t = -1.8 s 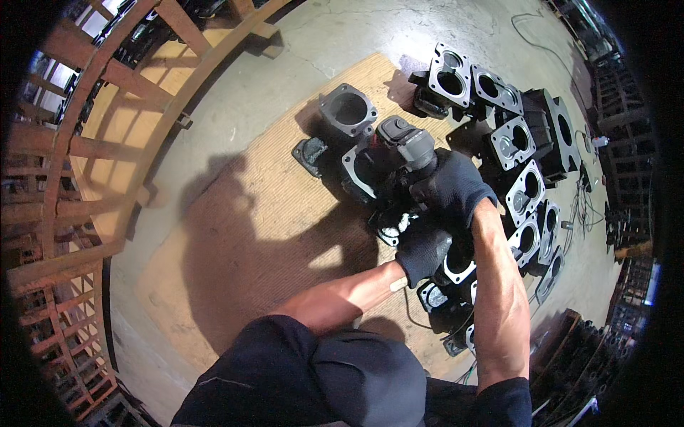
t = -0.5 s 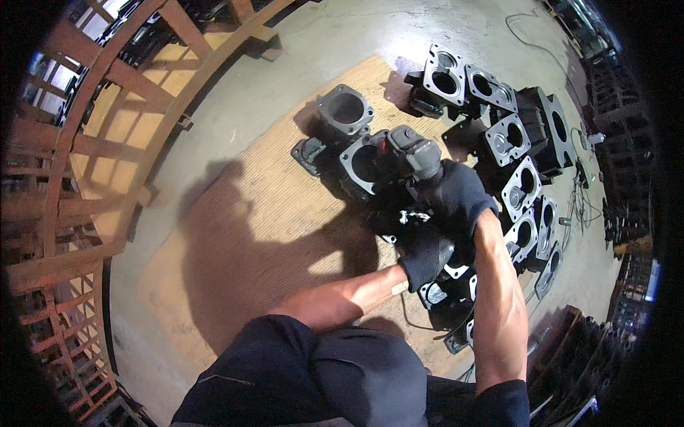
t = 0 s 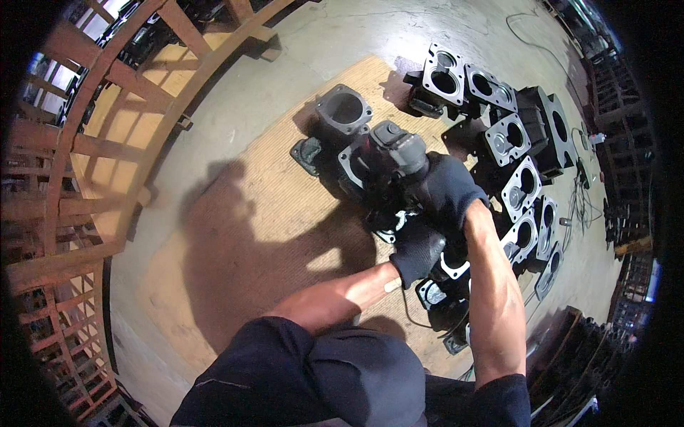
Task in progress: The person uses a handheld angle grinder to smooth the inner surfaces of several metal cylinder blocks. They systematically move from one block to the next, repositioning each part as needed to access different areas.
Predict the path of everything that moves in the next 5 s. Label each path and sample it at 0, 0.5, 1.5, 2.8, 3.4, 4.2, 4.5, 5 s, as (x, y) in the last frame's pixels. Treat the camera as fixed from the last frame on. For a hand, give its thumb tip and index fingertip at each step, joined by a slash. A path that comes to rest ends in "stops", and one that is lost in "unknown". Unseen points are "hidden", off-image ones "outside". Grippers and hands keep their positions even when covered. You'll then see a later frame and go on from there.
angle grinder: (410, 165) (404, 163) (426, 209) (427, 207) (431, 206) (407, 228) (407, 226) (387, 213)
left hand: (444, 237)/(447, 226) (435, 231)/(441, 224) (452, 275)/(457, 260) (446, 278)/(455, 260) (444, 280)/(454, 264) (436, 298)/(437, 281) (429, 281)/(435, 269) (419, 264)/(427, 251)
right hand: (412, 185)/(418, 170) (407, 183)/(416, 171) (421, 235)/(432, 214) (421, 236)/(433, 217) (424, 229)/(434, 215) (394, 254)/(408, 233) (398, 252)/(409, 231) (388, 243)/(401, 215)

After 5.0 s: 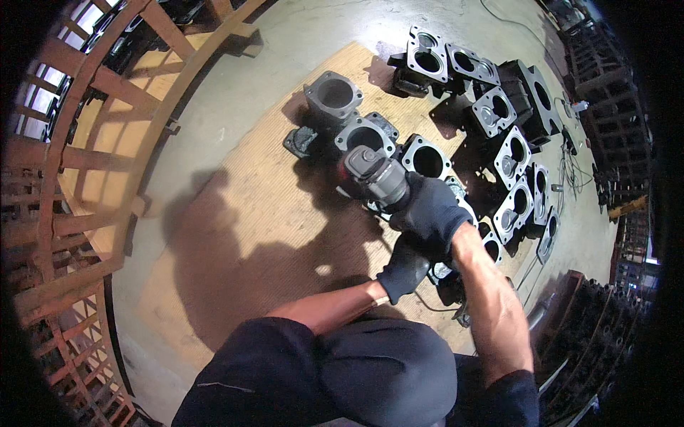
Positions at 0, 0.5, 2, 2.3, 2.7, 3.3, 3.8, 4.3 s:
angle grinder: (390, 192) (493, 142) (412, 130) (405, 120) (399, 117) (372, 101) (386, 127) (364, 100)
left hand: (426, 240)/(432, 227) (515, 229)/(515, 215) (454, 193)/(451, 181) (469, 187)/(466, 182) (468, 175)/(465, 162) (443, 156)/(443, 153) (446, 180)/(440, 172) (436, 152)/(429, 144)
right hand: (397, 219)/(405, 191) (494, 179)/(496, 156) (414, 150)/(418, 132) (406, 139)/(409, 123) (401, 138)/(403, 117) (383, 116)/(380, 101) (384, 145)/(388, 125) (375, 119)/(371, 102)

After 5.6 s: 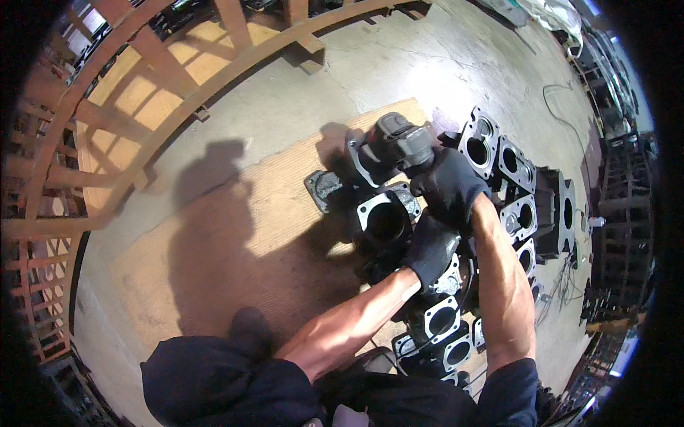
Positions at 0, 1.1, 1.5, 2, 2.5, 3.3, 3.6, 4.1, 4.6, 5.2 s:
angle grinder: (417, 158) (431, 163) (420, 161) (432, 203) (432, 178) (429, 197) (408, 218) (420, 210) (430, 202) (384, 190)
left hand: (457, 234)/(454, 227) (458, 240)/(453, 235) (452, 231)/(452, 222) (464, 275)/(459, 255) (457, 254)/(455, 250) (452, 272)/(449, 262) (443, 288)/(441, 272) (445, 279)/(441, 260) (455, 275)/(452, 263) (420, 263)/(425, 255)
right hand: (415, 174)/(422, 166) (430, 190)/(431, 173) (420, 173)/(425, 167) (431, 232)/(438, 209) (433, 197)/(435, 182) (425, 225)/(436, 204) (410, 250)/(419, 223) (421, 236)/(431, 216) (427, 227)/(437, 208) (395, 225)/(402, 203)

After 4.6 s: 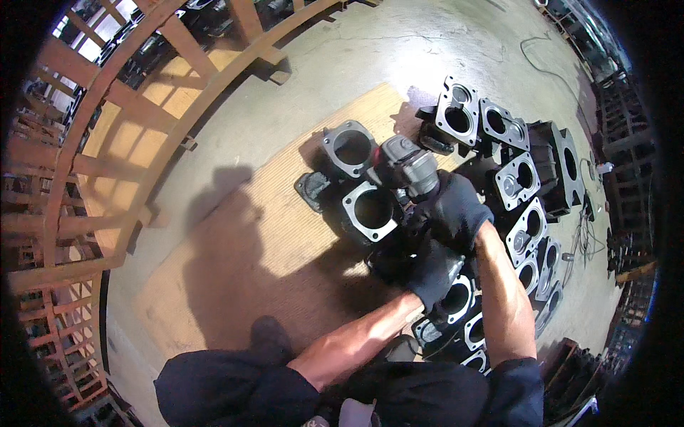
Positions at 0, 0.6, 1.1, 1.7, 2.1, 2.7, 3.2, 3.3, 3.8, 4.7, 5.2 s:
angle grinder: (421, 181) (373, 179) (480, 195) (548, 222) (543, 272) outside outside outside outside outside outside
cast metal cylinder block: hidden hidden hidden hidden hidden (484, 369) (484, 369) (484, 369) (484, 369) (484, 371) (460, 420)
cast metal cylinder block: (371, 211) (371, 211) (371, 211) (371, 211) (394, 210) (407, 215) (394, 238) (398, 244) stops
left hand: (462, 251)/(458, 239) (425, 245)/(431, 236) (476, 287)/(476, 257) (497, 315)/(503, 283) (420, 228)/(428, 192) (414, 236)/(438, 218) (400, 225)/(419, 209) (427, 201)/(446, 191) (513, 357)/(532, 357) (483, 372)/(491, 364) (482, 409)/(484, 399)
right hand: (419, 206)/(428, 186) (384, 210)/(390, 187) (467, 227)/(475, 198) (516, 260)/(526, 240) (548, 264)/(536, 252) outside/(539, 424) outside outside outside outside outside/(455, 417)

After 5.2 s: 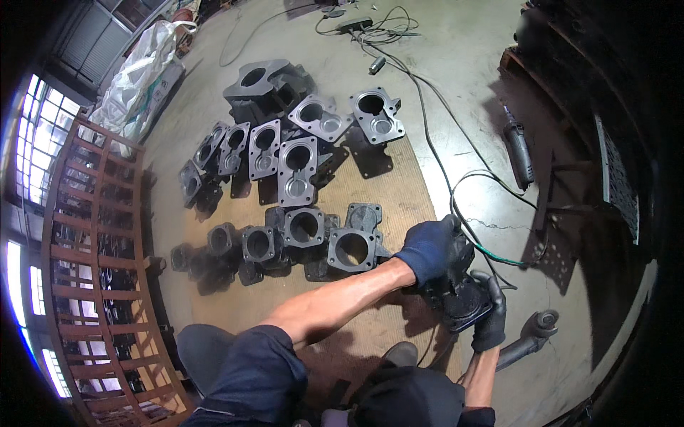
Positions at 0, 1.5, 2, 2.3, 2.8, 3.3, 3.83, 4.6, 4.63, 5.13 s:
cast metal cylinder block: (454, 280) (400, 222) (398, 218) stops
cast metal cylinder block: (353, 248) (353, 248) (354, 246) (355, 273) (364, 311) (370, 306) (385, 306) (380, 310) (384, 310) (392, 302)
cast metal cylinder block: (260, 248) (260, 248) (260, 248) (260, 248) (260, 248) (260, 248) (260, 248) (260, 248) (260, 248) (277, 248)
left hand: (463, 240)/(456, 230) (384, 186)/(376, 179) (372, 276)/(366, 241) (368, 292)/(366, 266) (380, 276)/(373, 272) (355, 307)/(361, 278) (362, 299)/(355, 295) (302, 268)/(293, 249) (291, 264)/(280, 245) (279, 269)/(278, 260)
right hand: (494, 280)/(476, 275) (548, 312)/(566, 307) (419, 215)/(436, 200) (421, 212)/(436, 208) (416, 306)/(419, 300) (364, 324)/(376, 319) (391, 303)/(409, 292) (386, 296)/(389, 281) (387, 295)/(391, 282) (312, 252)/(312, 235)

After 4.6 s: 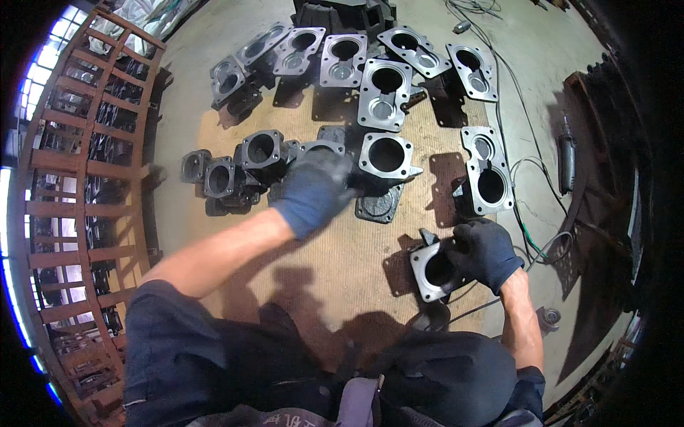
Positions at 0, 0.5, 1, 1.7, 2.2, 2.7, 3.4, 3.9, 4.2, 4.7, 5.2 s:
cast metal cylinder block: (384, 163) (374, 163) (386, 165) (384, 199) (367, 243) (382, 184) (374, 207) stops
cast metal cylinder block: (321, 158) (320, 178) (298, 270) (298, 270) (298, 270) (305, 257) (302, 283) (311, 293) (317, 269) (325, 270) (350, 285)
left hand: (353, 198)/(344, 173) (326, 202)/(325, 191) (333, 237)/(336, 210) (369, 194)/(388, 177) (358, 241)/(380, 211) (291, 304)/(293, 266) (276, 272)/(282, 276) (290, 284)/(297, 283) (280, 273)/(280, 270) (302, 262)/(301, 255) (323, 301)/(306, 285)
right hand: (455, 252)/(460, 239) (389, 188)/(392, 169) (395, 154)/(406, 145) (376, 217)/(391, 208) (379, 198)/(362, 192) (361, 216)/(374, 207) (341, 250)/(350, 231) (314, 258)/(340, 265) (332, 289)/(344, 276) (340, 301)/(332, 292) (354, 290)/(371, 296)

